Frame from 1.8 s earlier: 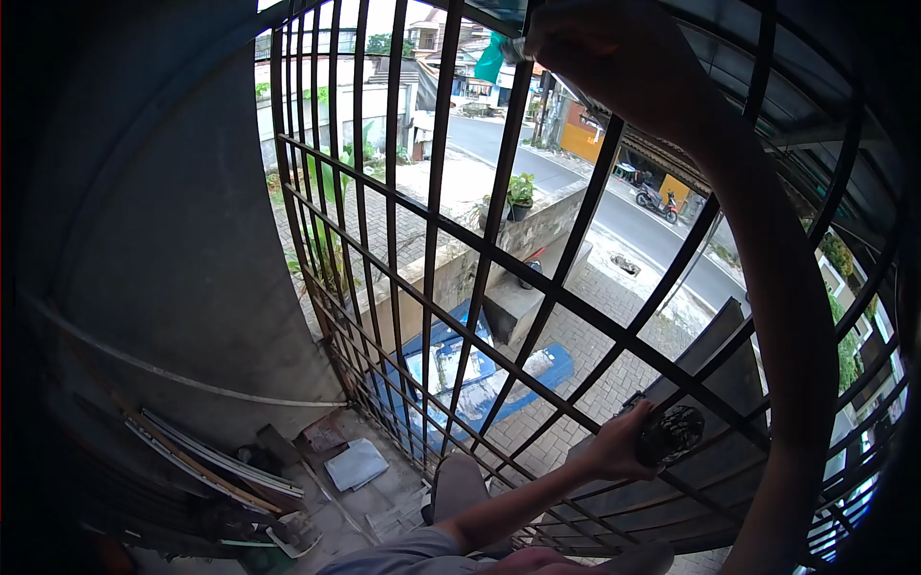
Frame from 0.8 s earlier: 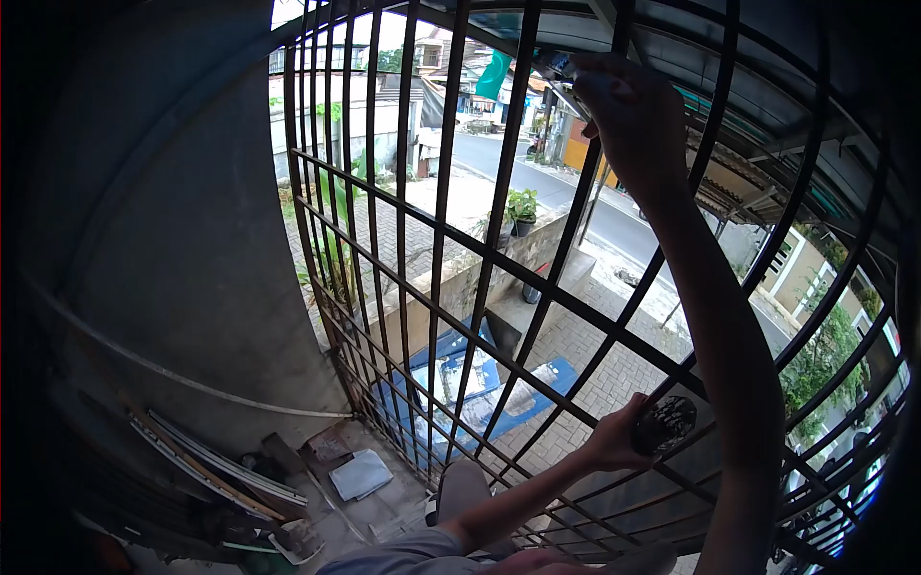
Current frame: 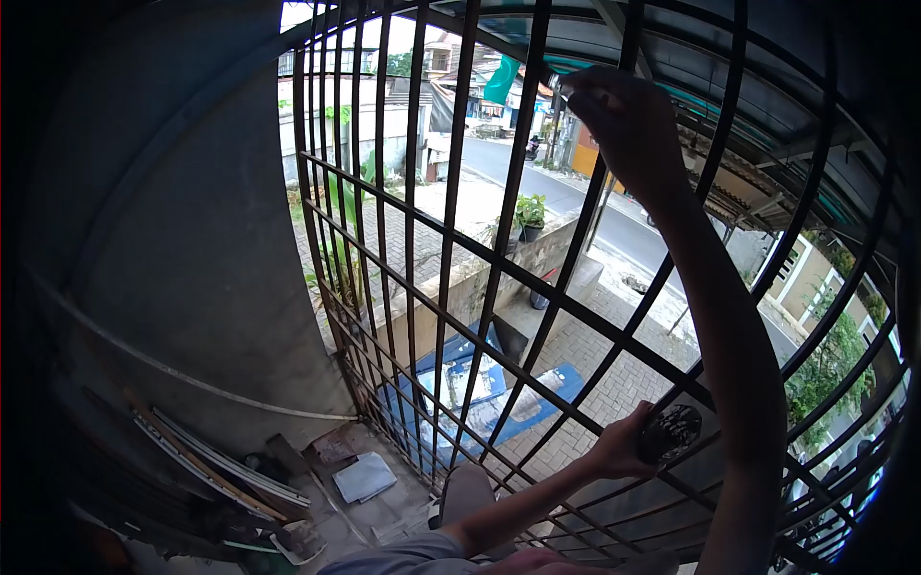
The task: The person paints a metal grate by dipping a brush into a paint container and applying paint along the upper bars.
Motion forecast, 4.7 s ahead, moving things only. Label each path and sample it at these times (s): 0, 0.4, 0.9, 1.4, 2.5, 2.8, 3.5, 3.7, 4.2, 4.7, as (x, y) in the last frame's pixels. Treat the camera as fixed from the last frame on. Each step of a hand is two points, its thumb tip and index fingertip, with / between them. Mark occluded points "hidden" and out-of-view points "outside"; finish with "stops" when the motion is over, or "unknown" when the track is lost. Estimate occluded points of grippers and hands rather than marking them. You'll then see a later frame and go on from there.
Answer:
paintbrush with orange-tipped handle: (563, 86) (563, 85) (558, 93) (550, 110) (544, 126) (548, 133) (555, 112) (545, 127) (551, 109) (535, 103)
right hand: (567, 98)/(568, 87) (561, 97)/(563, 85) (563, 106)/(564, 94) (554, 126)/(554, 113) (554, 151)/(552, 136) (559, 149)/(556, 135) (562, 137)/(560, 122) (558, 145)/(556, 130) (565, 129)/(563, 113) (549, 124)/(553, 111)

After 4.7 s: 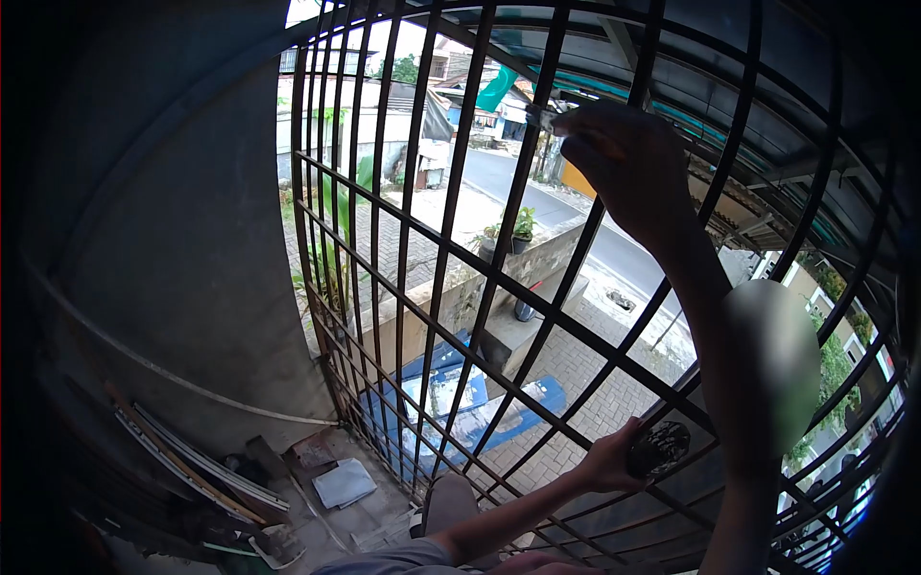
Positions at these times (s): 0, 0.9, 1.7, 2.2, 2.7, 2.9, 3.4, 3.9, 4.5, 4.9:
paintbrush with orange-tipped handle: (550, 121) (689, 501) (554, 556) (554, 553) (546, 551) (544, 547) (540, 547) (540, 546) (539, 550) (536, 553)
right hand: (563, 144)/(566, 130) (713, 555)/(716, 501) (579, 551)/(563, 550) (582, 549)/(562, 551) (571, 548)/(555, 549) (570, 549)/(554, 549) (566, 546)/(551, 546) (564, 545)/(549, 546) (560, 547)/(545, 547) (556, 548)/(543, 551)

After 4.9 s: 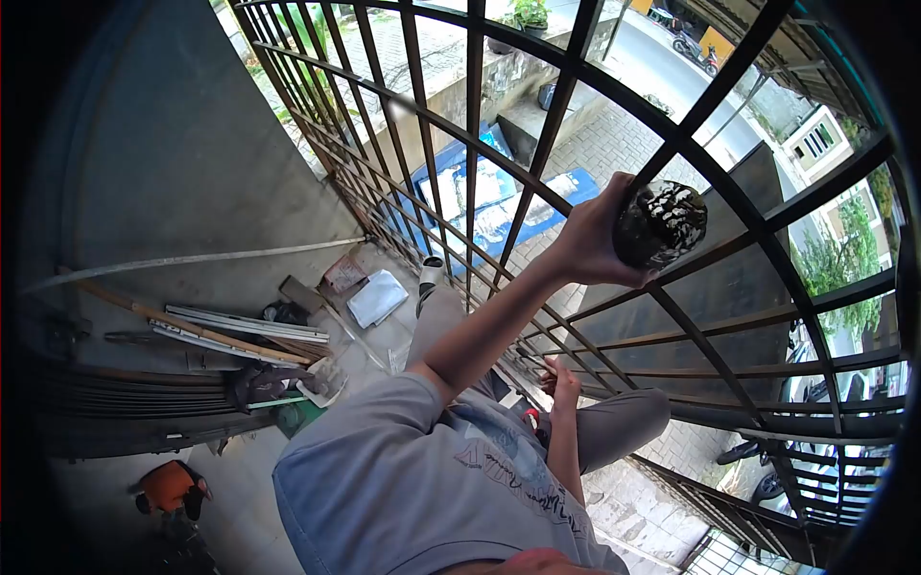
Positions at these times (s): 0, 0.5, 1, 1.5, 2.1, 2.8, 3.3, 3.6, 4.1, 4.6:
paintbrush with orange-tipped handle: (538, 361) (537, 363) (536, 361) (535, 361) (531, 360) (531, 361) (537, 355) (537, 359) (548, 352) (615, 376)
small container of black paint: (661, 224) (654, 226) (649, 224) (652, 223) (636, 224) (639, 224) (648, 224) stops
right hand: (559, 357)/(547, 359) (557, 359)/(543, 359) (552, 358)/(542, 358) (546, 358)/(537, 359) (541, 356)/(533, 357) (540, 357)/(532, 357) (550, 356)/(537, 358) (551, 356)/(540, 356) (564, 359)/(553, 352) (641, 398)/(642, 366)

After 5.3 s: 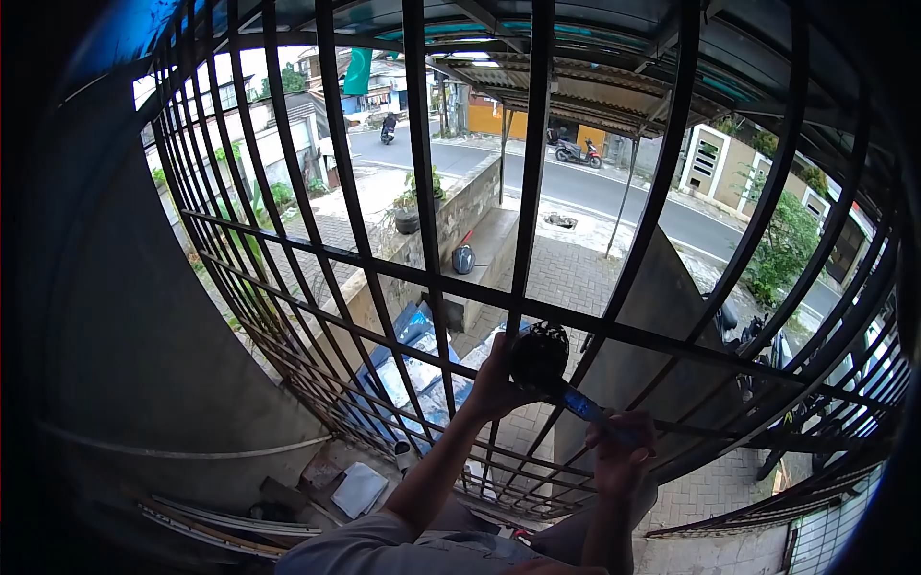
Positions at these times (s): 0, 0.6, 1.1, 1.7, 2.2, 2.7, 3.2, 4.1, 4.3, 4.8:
paintbrush with orange-tipped handle: (590, 411) (591, 416) (579, 419) (615, 393) (625, 391) (619, 383) (567, 371) (542, 360) (539, 351) (544, 363)
right hand: (645, 459)/(612, 417) (619, 457)/(615, 420) (614, 449)/(611, 411) (657, 435)/(648, 394) (665, 449)/(663, 397) (660, 414)/(659, 378) (586, 398)/(590, 369) (548, 374)/(544, 354) (548, 367)/(545, 346) (552, 377)/(545, 358)

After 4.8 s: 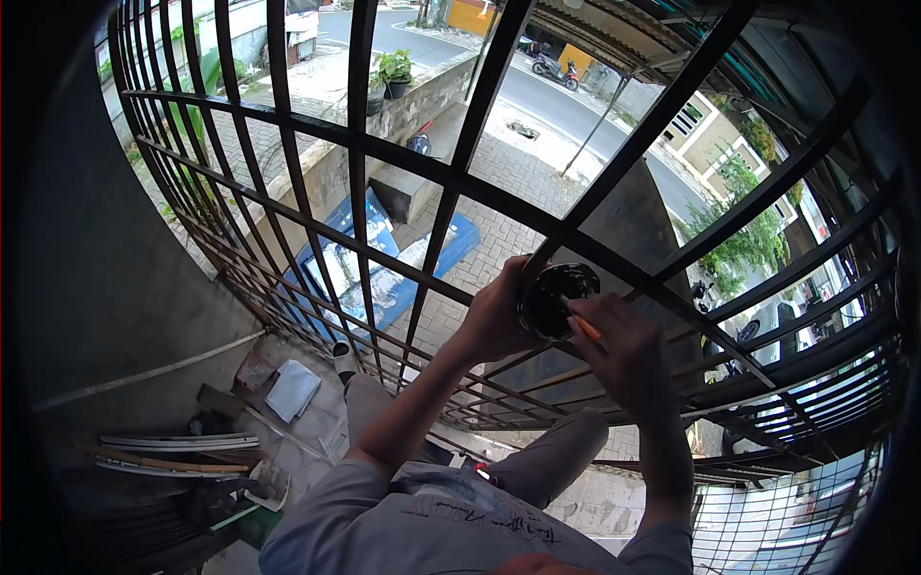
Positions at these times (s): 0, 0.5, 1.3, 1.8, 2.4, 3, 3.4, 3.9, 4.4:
paintbrush with orange-tipped handle: (570, 312) (618, 319) (616, 228) outside outside outside outside outside outside
right hand: (575, 329)/(574, 307) (645, 353)/(656, 336) (696, 285)/(706, 254) outside outside outside outside outside outside

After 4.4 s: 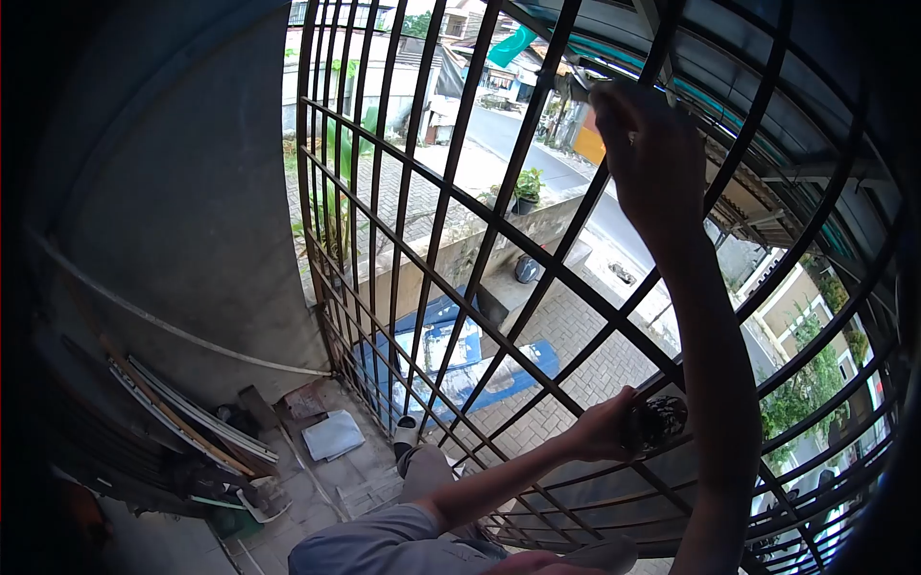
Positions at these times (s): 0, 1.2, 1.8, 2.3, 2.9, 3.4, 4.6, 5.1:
paintbrush with orange-tipped handle: (584, 92) (567, 70) (567, 77) (546, 131) (548, 122) (523, 163) (522, 154) (513, 178)
right hand: (599, 106)/(602, 106) (580, 75)/(586, 75) (588, 81)/(586, 80) (561, 143)/(562, 138) (566, 137)/(561, 124) (538, 175)/(548, 176) (534, 155)/(546, 159) (531, 186)/(532, 180)

